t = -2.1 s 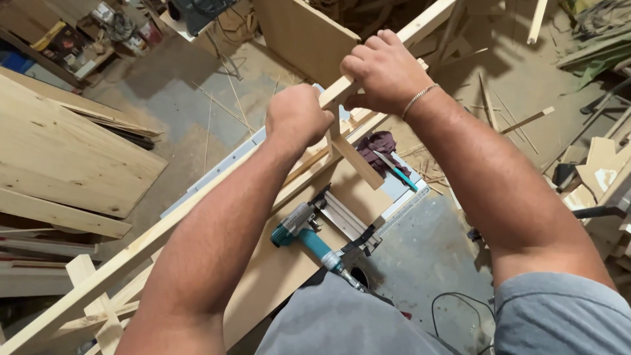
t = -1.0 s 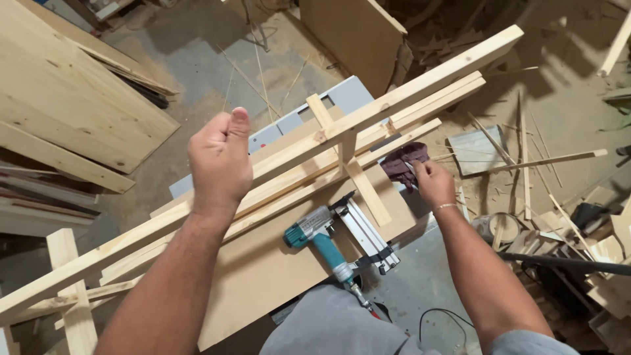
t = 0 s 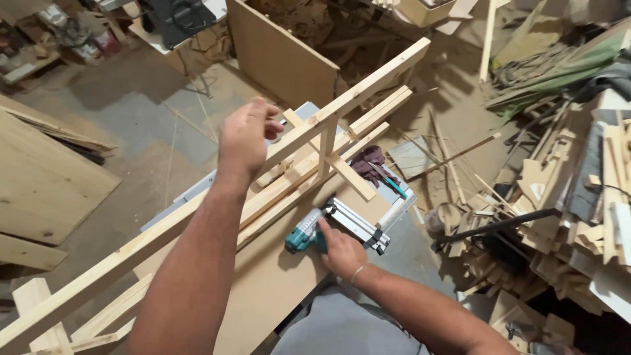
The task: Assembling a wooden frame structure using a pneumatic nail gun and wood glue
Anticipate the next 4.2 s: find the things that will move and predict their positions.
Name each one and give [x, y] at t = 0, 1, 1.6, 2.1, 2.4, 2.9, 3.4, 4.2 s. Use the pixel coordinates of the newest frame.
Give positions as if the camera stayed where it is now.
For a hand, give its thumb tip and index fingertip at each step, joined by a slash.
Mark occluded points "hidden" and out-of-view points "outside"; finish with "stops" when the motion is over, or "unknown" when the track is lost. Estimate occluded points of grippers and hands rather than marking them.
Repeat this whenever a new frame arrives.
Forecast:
teal and grey pneumatic nail gun: [320, 229] [499, 76] [390, 47] [375, 57] [389, 46] [434, 12] outside outside
long wooden frame with cross pieces: [187, 219] [198, 219] [202, 213] [208, 220] [208, 217] [183, 228] [183, 228] [177, 234]
left hand: [262, 100]/[283, 117] [332, 128]/[315, 124] [346, 147]/[314, 152] [344, 145]/[321, 158] [344, 160]/[318, 154] [306, 129]/[298, 125] [334, 137]/[283, 112] [309, 130]/[276, 130]
right hand: [324, 258]/[321, 219] [489, 112]/[499, 108] [407, 76]/[419, 60] [388, 85]/[413, 73] [405, 76]/[429, 65] [447, 21]/[415, 12] outside outside/[345, 41]

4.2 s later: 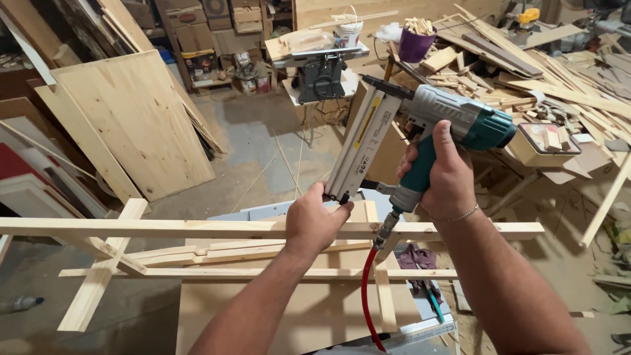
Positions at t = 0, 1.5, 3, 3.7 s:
teal and grey pneumatic nail gun: [429, 126] [434, 130] [422, 142] [423, 142]
long wooden frame with cross pieces: [222, 235] [232, 243] [249, 242] [248, 247]
left hand: [355, 206]/[332, 194] [370, 234]/[338, 199] [378, 240]/[337, 202] [374, 242]/[335, 195]
right hand: [452, 119]/[408, 153] [457, 120]/[415, 149] [445, 139]/[413, 155] [443, 136]/[407, 148]

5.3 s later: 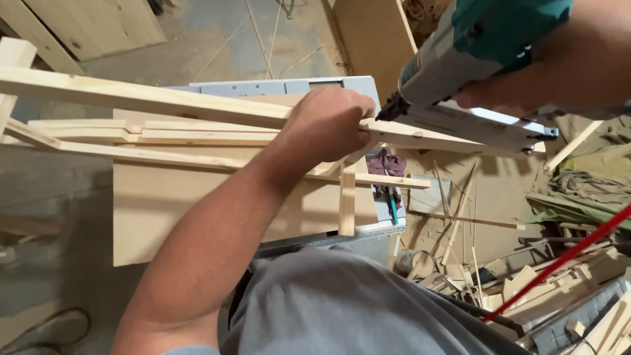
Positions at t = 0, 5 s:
left hand: [353, 132]/[352, 131] [381, 147]/[381, 136]

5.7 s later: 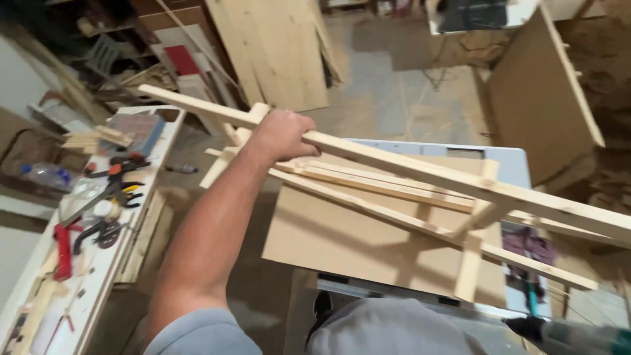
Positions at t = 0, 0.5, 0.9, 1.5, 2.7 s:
teal and grey pneumatic nail gun: hidden [458, 343] [369, 328] [382, 316] [343, 286]
long wooden frame with cross pieces: [360, 168] [336, 160] [358, 173] [370, 169] [320, 179]
left hand: [317, 153]/[309, 138] [199, 120]/[201, 111] [204, 134]/[206, 128] [251, 161]/[237, 144] [255, 170]/[254, 164]

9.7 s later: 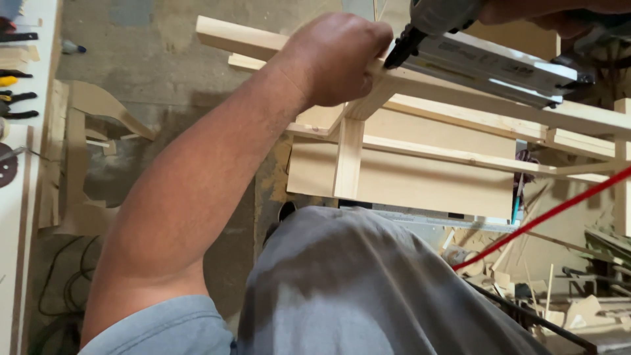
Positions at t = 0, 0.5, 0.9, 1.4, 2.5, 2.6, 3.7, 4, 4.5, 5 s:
teal and grey pneumatic nail gun: hidden [543, 191] [465, 209] [476, 211] [441, 203] [437, 202] [437, 205] [435, 205] [441, 205] [439, 201]
long wooden frame with cross pieces: [513, 113] [529, 112] [547, 112] [555, 121] [559, 123] [554, 122] [554, 130] [553, 136] [549, 133] [572, 142]
left hand: [359, 71]/[372, 62] [356, 77]/[363, 67] [400, 75]/[366, 72] [395, 69]/[377, 53] [364, 104]/[349, 76] [365, 106]/[347, 77] [362, 105]/[358, 84] [380, 108]/[373, 90] [387, 115]/[358, 86] [545, 157]/[520, 148]

